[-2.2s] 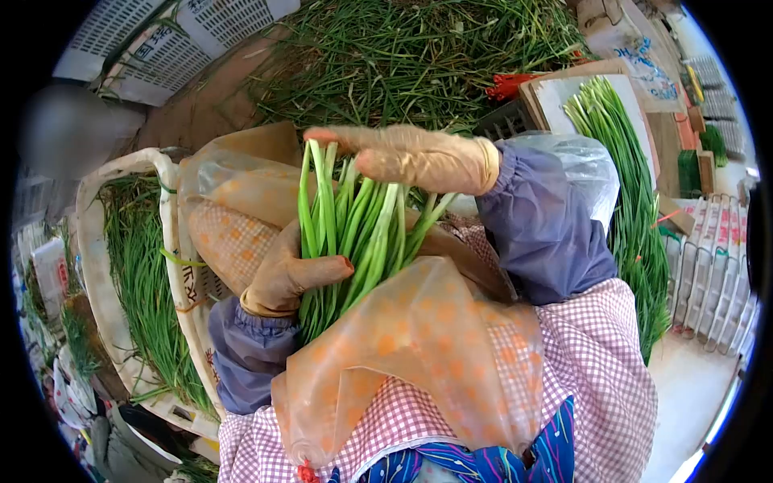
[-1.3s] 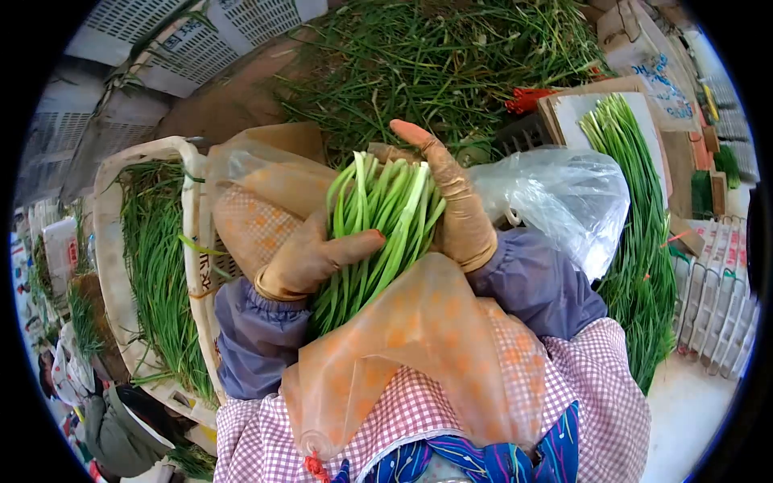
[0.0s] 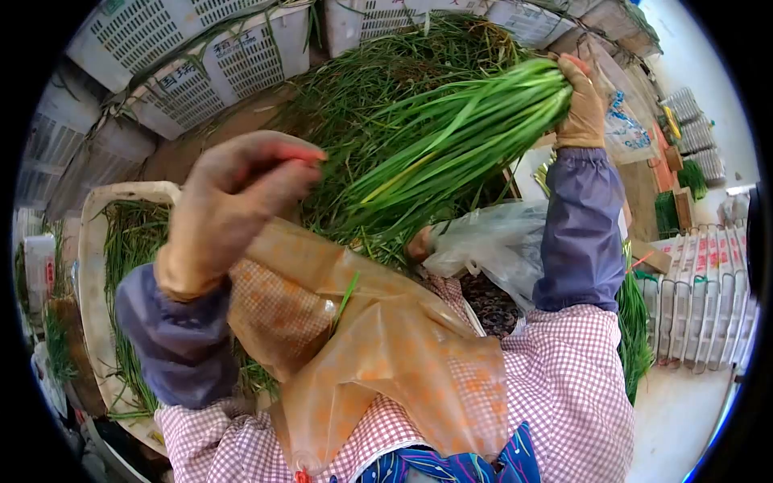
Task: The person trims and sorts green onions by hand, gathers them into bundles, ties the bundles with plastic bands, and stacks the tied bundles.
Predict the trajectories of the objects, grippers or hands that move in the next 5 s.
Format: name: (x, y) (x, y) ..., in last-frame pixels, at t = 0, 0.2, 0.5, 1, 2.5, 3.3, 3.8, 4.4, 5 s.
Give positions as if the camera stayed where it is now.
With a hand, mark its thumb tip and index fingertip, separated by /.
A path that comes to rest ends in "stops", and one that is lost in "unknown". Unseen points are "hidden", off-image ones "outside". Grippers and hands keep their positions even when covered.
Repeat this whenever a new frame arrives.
bunch of green onions: (465, 135) (451, 149) (453, 162) (452, 169) (455, 183) (454, 186) (452, 192) (453, 197) (447, 213)
single green onion stalk: hidden hidden hidden hidden hidden hidden hidden (418, 210) (429, 174)
left hand: (302, 171)/(310, 156) (352, 212)/(361, 196) (375, 187)/(371, 180) (412, 208)/(401, 203) (425, 205)/(419, 198) (430, 222)/(426, 210) (414, 209)/(411, 200) (427, 211)/(426, 208) (421, 172)/(418, 188)
right hand: (565, 61)/(565, 58) (562, 95)/(556, 90) (549, 109)/(538, 101) (540, 114)/(528, 106) (504, 124)/(511, 118) (499, 126)/(504, 120) (494, 128)/(498, 121) (486, 127)/(489, 124) (449, 153)/(448, 145)

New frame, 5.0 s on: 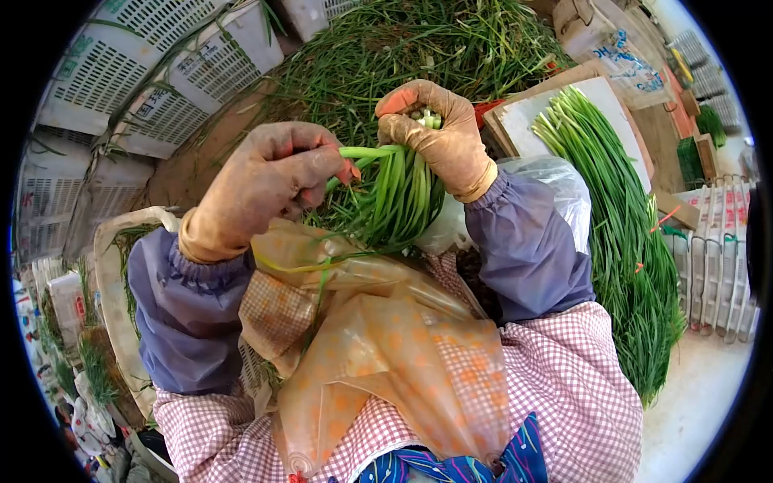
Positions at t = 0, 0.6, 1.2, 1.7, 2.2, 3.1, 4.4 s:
bunch of green onions: (399, 193) (398, 214) (397, 203) (418, 144) (359, 176) (198, 232) (711, 198)
single green onion stalk: (360, 153) (223, 88) hidden hidden hidden hidden hidden
single green onion stalk: hidden (326, 167) (345, 133) (193, 96) hidden hidden hidden
left hand: (337, 157)/(343, 174) (179, 123)/(195, 116) (326, 143)/(326, 128) (212, 153)/(219, 147) (439, 183)/(427, 104) (93, 231)/(95, 195) (666, 118)/(625, 73)
right hand: (388, 122)/(386, 113) (371, 213)/(335, 153) (369, 165)/(357, 112) (473, 43)/(475, 39) (348, 46)/(352, 40) (478, 71)/(460, 67) (565, 199)/(614, 115)

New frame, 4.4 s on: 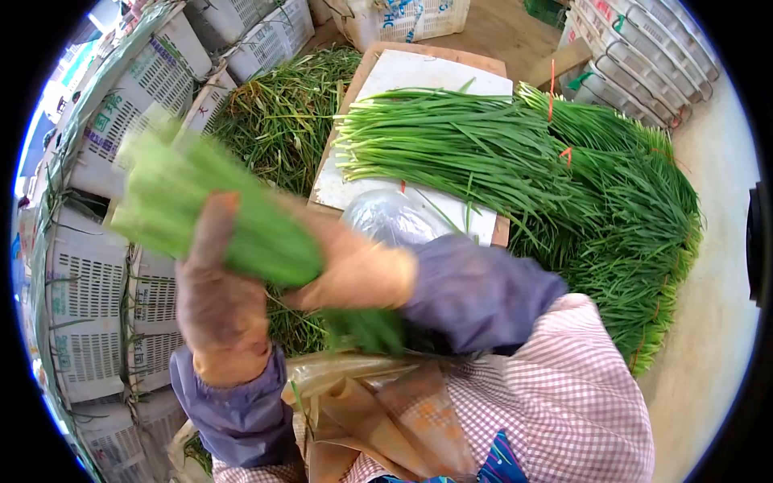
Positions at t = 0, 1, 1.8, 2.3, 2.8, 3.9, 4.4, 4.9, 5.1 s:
bunch of green onions: (248, 229) (407, 123) (440, 104) (440, 104) (425, 107) (401, 159) (395, 170) (383, 159) (419, 159)
small handful of green onions: hidden hidden hidden hidden hidden hidden hidden (396, 130) (467, 79)
red plastic band: (402, 187) (402, 187) (402, 187) (401, 138) (406, 154) (358, 195) (357, 203) (350, 193) (365, 176)
left hand: (212, 212)/(213, 183) (365, 143)/(366, 156) (395, 140)/(416, 110) (404, 152)/(417, 112) (403, 145)/(415, 129) (360, 181)/(366, 171) (355, 190)/(362, 177) (355, 182)/(350, 170) (362, 173)/(362, 164)
right hand: (287, 298)/(266, 192) (415, 190)/(400, 115) (415, 198)/(403, 189) (409, 144)/(409, 143) (411, 64)/(420, 69) (357, 124)/(358, 109) (329, 161)/(346, 136) (338, 92)/(337, 93) outside/(363, 17)

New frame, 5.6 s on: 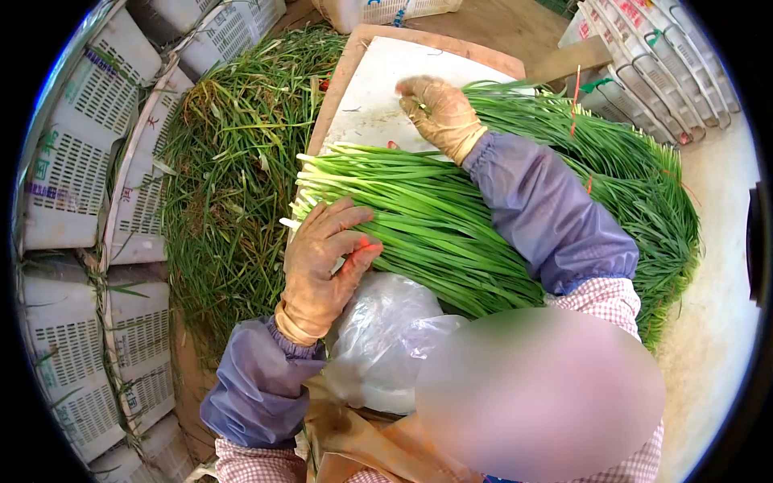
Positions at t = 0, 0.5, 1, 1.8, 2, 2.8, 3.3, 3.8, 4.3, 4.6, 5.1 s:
bunch of green onions: (429, 217) (429, 217) (429, 217) (427, 259) (422, 258) (421, 260) (409, 255) (408, 253) (421, 252) (428, 234) (468, 224)
red plastic band: (364, 245) (370, 272) (369, 256) (384, 222) (380, 221) (385, 210) (385, 231) (386, 232) (393, 234) (399, 214) (393, 246)
left hand: (373, 252)/(368, 242) (374, 272)/(367, 267) (376, 281)/(366, 279) (401, 213)/(391, 219) (401, 209)/(385, 211) (407, 214)/(390, 206) (376, 177)/(370, 165) (277, 109)/(274, 108) (404, 245)/(408, 167) (384, 271)/(392, 179) (391, 238)/(392, 176)
right hand: (397, 105)/(402, 83) (389, 155)/(407, 154) (399, 164)/(407, 164) (397, 188)/(397, 187) (396, 191)/(398, 187) (405, 200)/(402, 197) (404, 200)/(403, 195) (404, 202)/(403, 194) (408, 197)/(408, 197) (410, 163)/(411, 163) (395, 308)/(398, 319)

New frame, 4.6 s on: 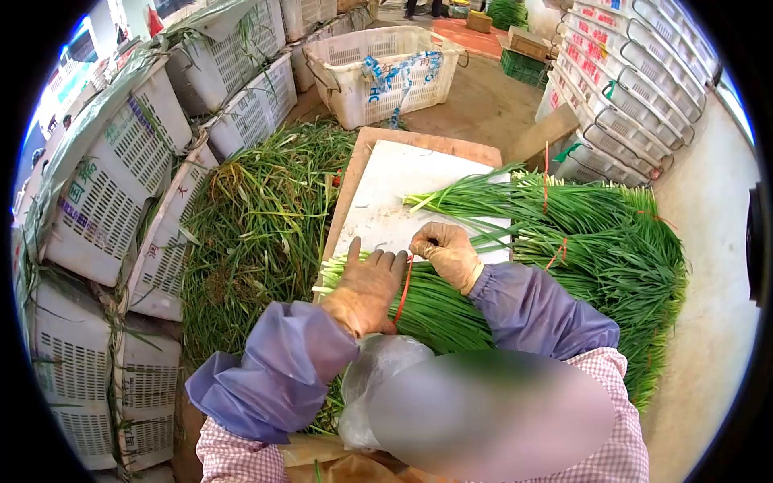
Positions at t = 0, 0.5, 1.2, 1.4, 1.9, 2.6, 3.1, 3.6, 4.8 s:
bunch of green onions: (429, 302) (458, 290) (452, 313) (451, 308) (447, 294) (479, 283) (483, 288) (472, 233) (400, 291)
red plastic band: (405, 287) (402, 309) (400, 331) (400, 331) (400, 331) (415, 303) hidden hidden (377, 297)
left hand: (396, 329)/(399, 259) (400, 304)/(400, 257) (402, 324)/(416, 277) (403, 323)/(416, 274) (411, 312)/(406, 262) (403, 324)/(405, 259) (436, 324)/(426, 273) (443, 333)/(391, 208) (292, 286)/(290, 272)
right hand: (413, 246)/(413, 247) (406, 352)/(409, 360) (461, 234)/(458, 228) (449, 196)/(436, 174) (405, 255)/(408, 236) (450, 320)/(444, 333) (419, 333)/(416, 331) (467, 280)/(456, 261) (418, 294)/(412, 301)

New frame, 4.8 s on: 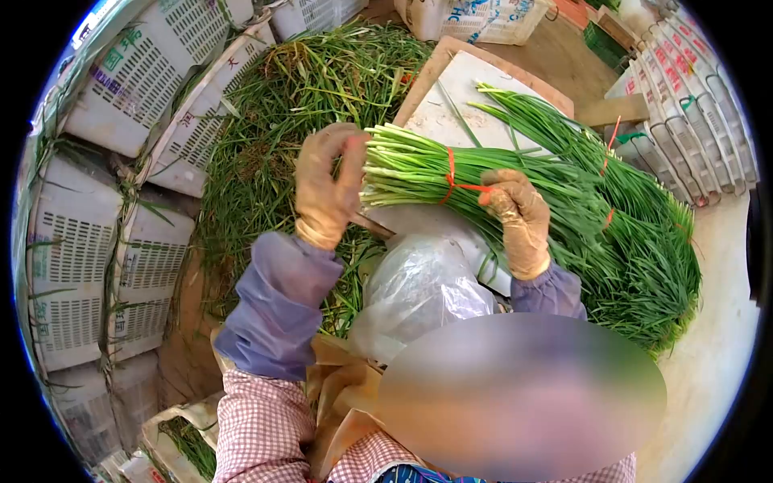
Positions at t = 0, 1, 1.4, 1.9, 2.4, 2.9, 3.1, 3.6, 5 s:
bunch of green onions: (483, 179) (534, 188) (554, 207) (468, 181) (458, 177) (452, 179) (452, 181) (456, 178) (438, 181)
red plastic band: (452, 181) (472, 189) (492, 191) (351, 202) (347, 204) (349, 205) (350, 205) (354, 204) (357, 199)
left hand: (360, 145)/(360, 132) (452, 174)/(462, 136) (463, 206)/(464, 149) (374, 241)/(372, 204) (373, 253)/(369, 210) (374, 251)/(371, 205) (377, 251)/(372, 206) (384, 252)/(375, 207) (388, 247)/(379, 211)
right hand: (493, 191)/(484, 197) (487, 197)/(483, 215) (472, 270)/(479, 252) (620, 217)/(617, 216) (593, 164)/(587, 154) (539, 164)/(536, 157) (562, 158)/(560, 150) (545, 178)/(541, 163) (514, 186)/(512, 173)

